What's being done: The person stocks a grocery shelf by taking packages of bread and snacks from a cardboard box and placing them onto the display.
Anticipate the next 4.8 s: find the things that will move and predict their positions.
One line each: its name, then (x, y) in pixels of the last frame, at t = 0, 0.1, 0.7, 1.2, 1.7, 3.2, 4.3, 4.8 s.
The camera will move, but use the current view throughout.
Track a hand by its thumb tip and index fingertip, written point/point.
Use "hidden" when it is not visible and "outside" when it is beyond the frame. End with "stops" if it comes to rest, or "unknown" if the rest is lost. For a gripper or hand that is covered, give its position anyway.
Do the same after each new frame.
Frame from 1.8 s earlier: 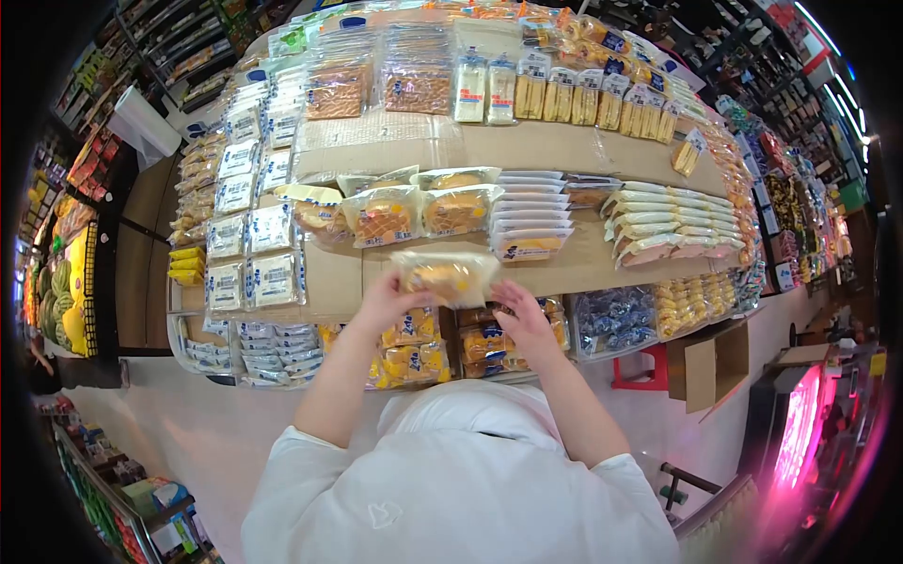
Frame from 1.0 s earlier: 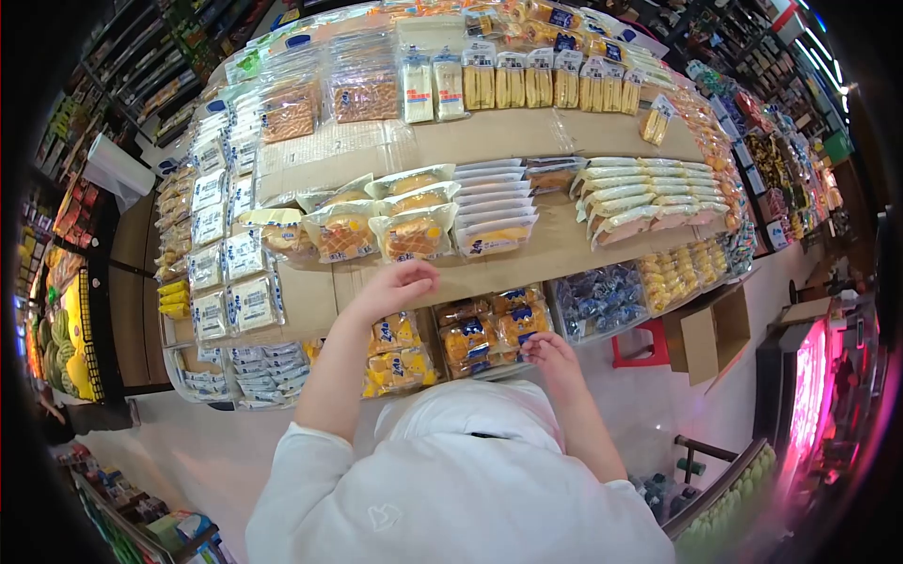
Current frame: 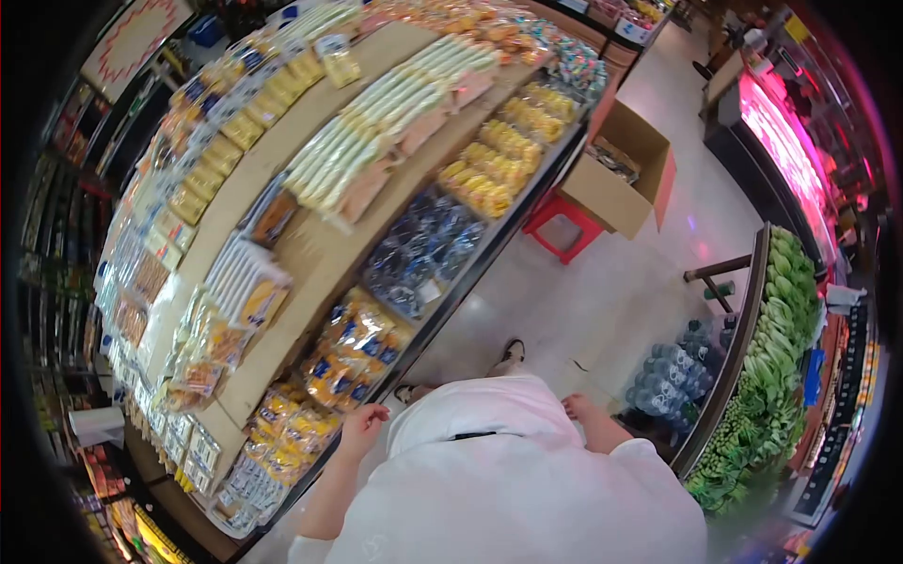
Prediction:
wrapped triangle sandwich: hidden hidden hidden hidden hidden (605, 155) (595, 131) (490, 183)
wrapped triangle sandwich: hidden hidden hidden hidden hidden hidden (624, 154) (542, 187)
left hand: (376, 419)/(386, 412) (398, 413)/(405, 405) (448, 377)/(454, 375) (510, 215)/(518, 212) (547, 171)/(556, 170) (584, 170)/(586, 171) (599, 161)/(603, 130) (479, 216)/(468, 181)
right hand: (564, 399)/(560, 401) (578, 403)/(574, 405) (601, 323)/(595, 325) (626, 285)/(624, 285) (641, 193)/(642, 180) (597, 153)/(599, 151) (609, 148)/(591, 153) (515, 173)/(501, 186)

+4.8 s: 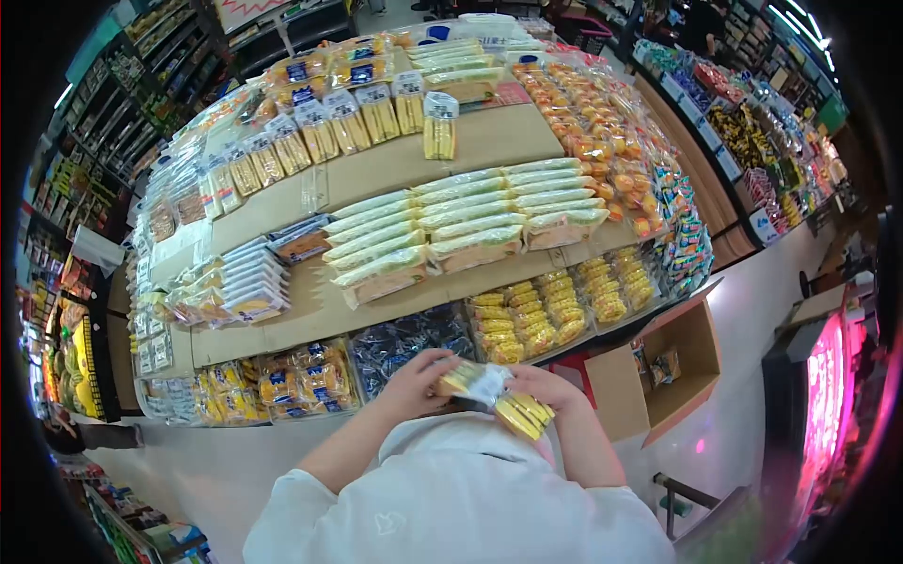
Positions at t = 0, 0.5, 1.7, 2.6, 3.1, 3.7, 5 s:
wrapped triangle sandwich: (471, 381) (347, 299) (437, 139) (405, 145) stops
wrapped triangle sandwich: (519, 409) (492, 389) (514, 412) (511, 404) (488, 356) (348, 166) (365, 153)
left hand: (448, 392)/(458, 361) (351, 316)/(347, 296) (437, 143)/(441, 144) (405, 153)/(400, 143) (440, 343)/(458, 304) (347, 171)/(340, 160) (607, 360)/(614, 358)
right hand: (504, 382)/(488, 378) (492, 376)/(482, 367) (522, 401)/(515, 391) (518, 392)/(511, 381) (487, 357)/(496, 331) (532, 380)/(535, 361) (654, 401)/(666, 390)

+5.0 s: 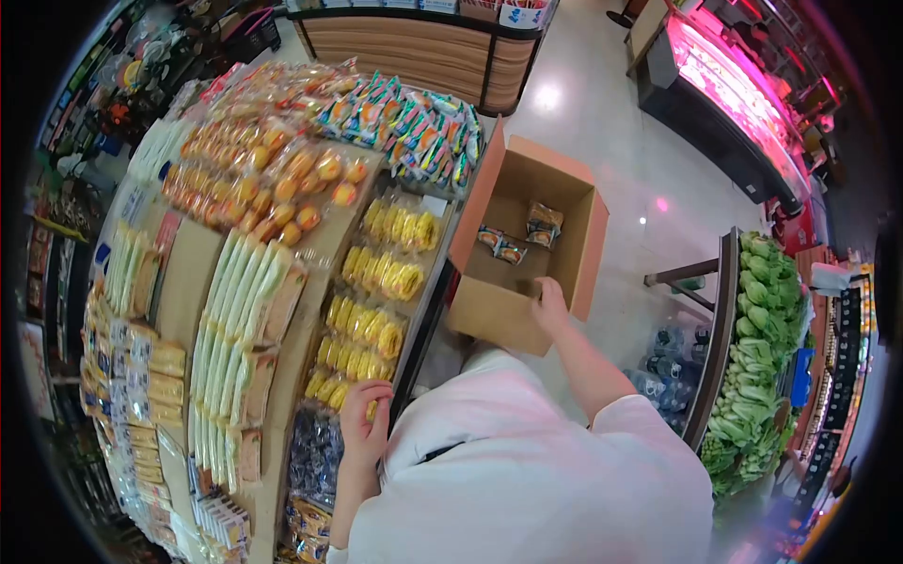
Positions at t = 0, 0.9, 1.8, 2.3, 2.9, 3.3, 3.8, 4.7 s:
wrapped triangle sandwich: (545, 217) (536, 205) (526, 216) (331, 473) (191, 506) (152, 435) stops
wrapped triangle sandwich: (542, 234) (533, 222) (546, 247) (377, 472) (332, 483) (351, 468) (290, 475) (162, 445)
left hand: (386, 401)/(389, 395) (489, 308)/(494, 302) (462, 347)/(467, 332) (361, 493)/(338, 460) (205, 511)/(192, 499) (160, 443)/(150, 435) (216, 494)/(199, 476) (169, 455)/(162, 451)
right hand: (538, 299)/(539, 279) (542, 215)/(547, 203) (531, 233)/(528, 234) (355, 468)/(354, 461) (311, 467)/(315, 469) (334, 447)/(334, 453) (268, 463)/(262, 453) (397, 421)/(392, 421)

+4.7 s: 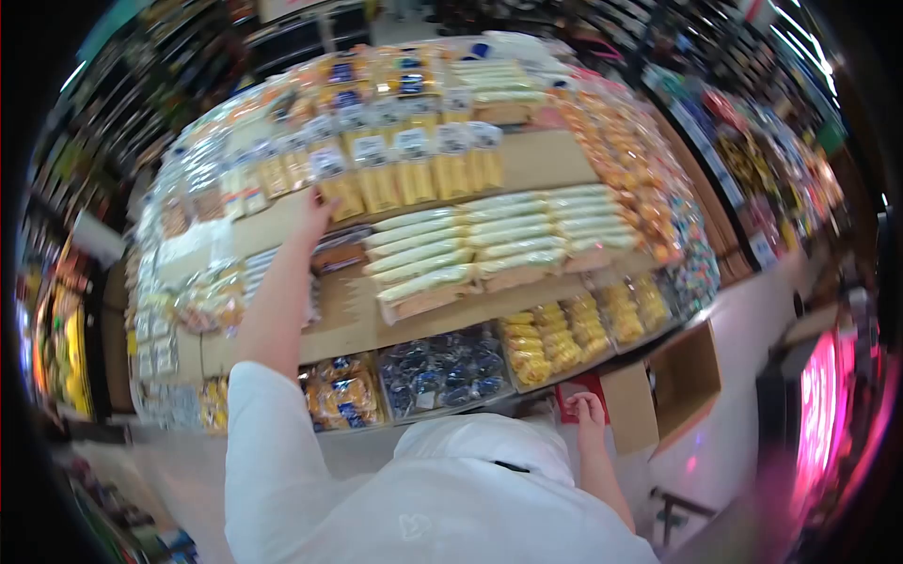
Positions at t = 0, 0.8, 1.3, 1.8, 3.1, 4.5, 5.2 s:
wrapped triangle sandwich: (336, 185) (363, 181) (363, 181) (363, 181) hidden hidden hidden
open cardboard box: (663, 385) (665, 382) (659, 377) (665, 373) (667, 377) (694, 372) (688, 373)
left hand: (337, 198)/(328, 187) (602, 391)/(617, 386) (660, 381)/(664, 376) (649, 416)/(655, 410) (611, 500)/(600, 489) (730, 379)/(724, 375) (721, 380)/(715, 386)
right hand: (580, 398)/(575, 395) (653, 425)/(661, 418) (659, 398)/(654, 399) (647, 413)/(650, 398) (699, 476)/(693, 475) (770, 370)/(766, 371) (756, 329)/(752, 331)

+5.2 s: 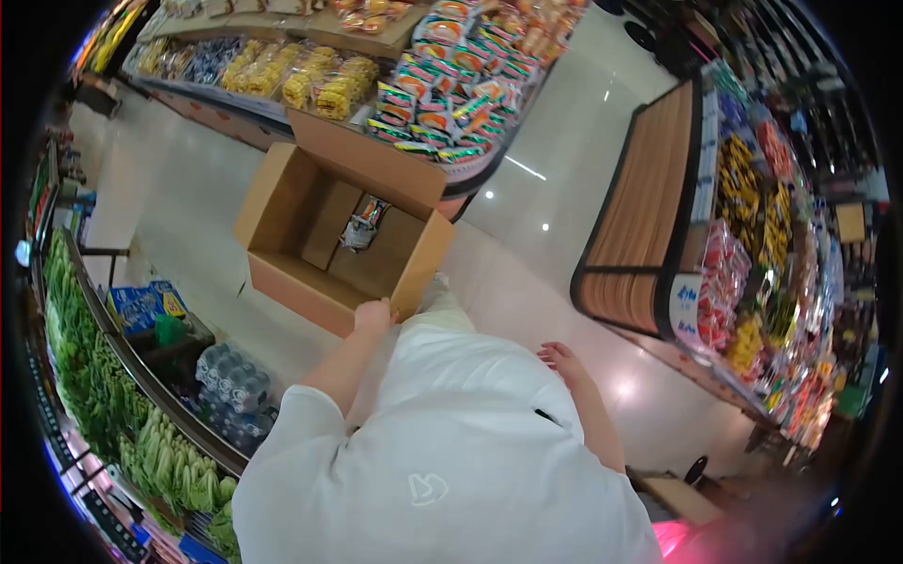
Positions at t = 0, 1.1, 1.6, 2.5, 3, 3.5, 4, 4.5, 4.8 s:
green and white snack packet: (357, 234) (360, 243) (446, 146) (502, 137) (512, 140) (456, 52) hidden hidden hidden
left hand: (396, 314)/(383, 310) (352, 236)/(348, 238) (447, 157)/(423, 154) (496, 157)/(481, 138) (494, 167)/(491, 146) (417, 267)/(421, 262) (361, 219)/(345, 214) (374, 213)/(358, 213) (364, 226)/(353, 224)
right hand: (547, 348)/(541, 347) (557, 224)/(550, 227) (515, 120)/(494, 103) (523, 148)/(500, 127) (530, 135)/(521, 121) (461, 56)/(464, 43) (495, 145)/(486, 134) (546, 240)/(544, 242) (555, 242)/(552, 246)

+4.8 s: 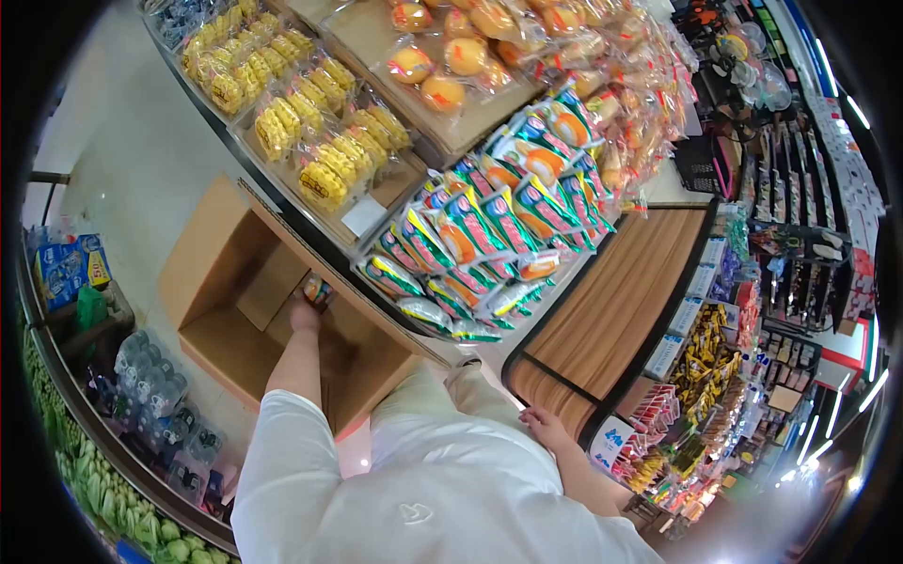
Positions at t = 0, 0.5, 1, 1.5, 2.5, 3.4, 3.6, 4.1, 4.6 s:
open cardboard box: (289, 307) (289, 307) (289, 307) (289, 307) (289, 307) (285, 315) (285, 314) (295, 344) (324, 387)
green and white snack packet: (309, 289) (369, 401) (472, 428) (422, 434) (504, 402) (572, 223) hidden hidden hidden
green and white snack packet: (320, 292) (338, 379) (527, 410) (563, 259) hidden hidden hidden hidden hidden
left hand: (321, 302)/(308, 292) (365, 391)/(347, 382) (495, 440)/(485, 417) (427, 446)/(410, 416) (506, 436)/(497, 412) (386, 399)/(373, 384) (387, 394)/(376, 383) (384, 402)/(375, 385) (379, 483)/(366, 471)
right hand: (527, 416)/(522, 414) (537, 389)/(528, 380) (529, 425)/(530, 398) (549, 297)/(547, 268) (529, 414)/(512, 390) (564, 240)/(593, 212) (609, 305)/(637, 283) (541, 417)/(542, 405) (521, 430)/(516, 429)

